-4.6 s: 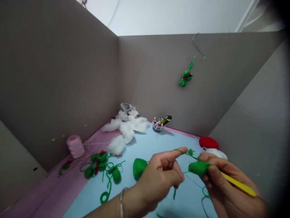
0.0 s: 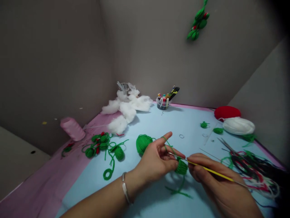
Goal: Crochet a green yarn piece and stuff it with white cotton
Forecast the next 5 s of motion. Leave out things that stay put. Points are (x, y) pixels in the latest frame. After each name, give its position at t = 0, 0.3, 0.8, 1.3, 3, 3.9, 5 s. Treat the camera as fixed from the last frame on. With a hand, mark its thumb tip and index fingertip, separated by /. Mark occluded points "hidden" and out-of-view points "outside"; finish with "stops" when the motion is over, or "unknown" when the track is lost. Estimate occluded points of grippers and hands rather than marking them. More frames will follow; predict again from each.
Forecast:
green crocheted piece: (181, 167) (170, 159) (183, 156) (184, 154) (175, 162) (175, 164) (182, 173)
yellow crochet hook: (211, 171) (207, 170) (214, 167) (215, 168) hidden (206, 190) (200, 180)
left hand: (188, 170)/(172, 135) (186, 167)/(166, 132) (183, 168)/(171, 135) (178, 166)/(182, 138) (195, 168)/(192, 167) (191, 169)/(176, 137) (180, 167)/(161, 130)
right hand: (190, 165)/(187, 162) (191, 164)/(188, 159) (197, 158)/(194, 155) (192, 162)/(195, 154) unknown

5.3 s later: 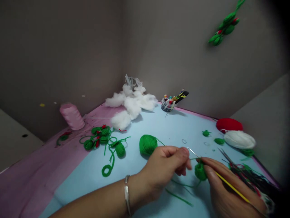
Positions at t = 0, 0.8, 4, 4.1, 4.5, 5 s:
green crocheted piece: (200, 171) (192, 176) (177, 175) (176, 174) (184, 177) (191, 177)
yellow crochet hook: (224, 180) (216, 188) hidden (232, 177) (222, 190) (229, 192)
left hand: (192, 151)/(192, 169) (204, 184)/(180, 148) (187, 172)/(198, 164) (189, 173)/(199, 163) (202, 183)/(190, 156) (192, 179)/(194, 171)
right hand: (204, 170)/(203, 163) (198, 176)/(193, 169) unknown

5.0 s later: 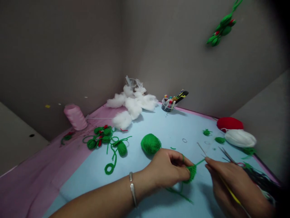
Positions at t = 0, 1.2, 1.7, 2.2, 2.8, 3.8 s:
green crocheted piece: (191, 173) hidden hidden hidden (172, 159) (172, 159)
yellow crochet hook: (227, 188) (194, 169) hidden hidden hidden hidden
large white cotton clump: (122, 121) (122, 121) (122, 121) (156, 106) (149, 118) (151, 117)
small white cotton wad: hidden hidden hidden hidden (163, 134) (168, 140)
left hand: (191, 176)/(194, 168) (181, 154)/(181, 143) (178, 161)/(182, 145) (183, 149)/(178, 135) (158, 117)/(159, 124) (157, 117)/(162, 117)
right hand: (206, 173)/(200, 161) (199, 167)/(187, 157) (108, 125)/(105, 118) (162, 97)/(163, 101) (169, 135)/(168, 135) (163, 137)/(164, 140)

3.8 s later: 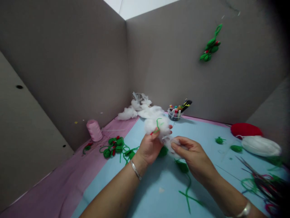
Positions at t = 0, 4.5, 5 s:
small white cotton wad: (173, 147) hidden (208, 132)
left hand: (161, 127)/(166, 126) (192, 108)/(199, 128) (218, 120)/(221, 112)
right hand: (168, 144)/(170, 147) (233, 130)/(214, 113) (215, 145)/(214, 121)

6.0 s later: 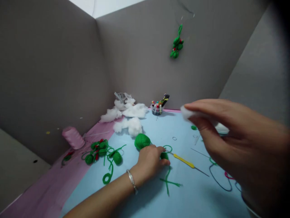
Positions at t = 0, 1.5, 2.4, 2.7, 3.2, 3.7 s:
small white cotton wad: (187, 113) (176, 159) (175, 163) (181, 162) (169, 160) (173, 171)
left hand: (168, 163)/(166, 156) (164, 159)/(166, 158) (162, 160)/(165, 151) (165, 165)/(164, 156) (165, 160)/(162, 152) (165, 163)/(166, 153)
right hand: (197, 116)/(187, 109) (171, 154)/(170, 155) (171, 159)/(171, 156) (173, 160)/(173, 159) (169, 162)/(166, 157) (168, 160)/(172, 158)

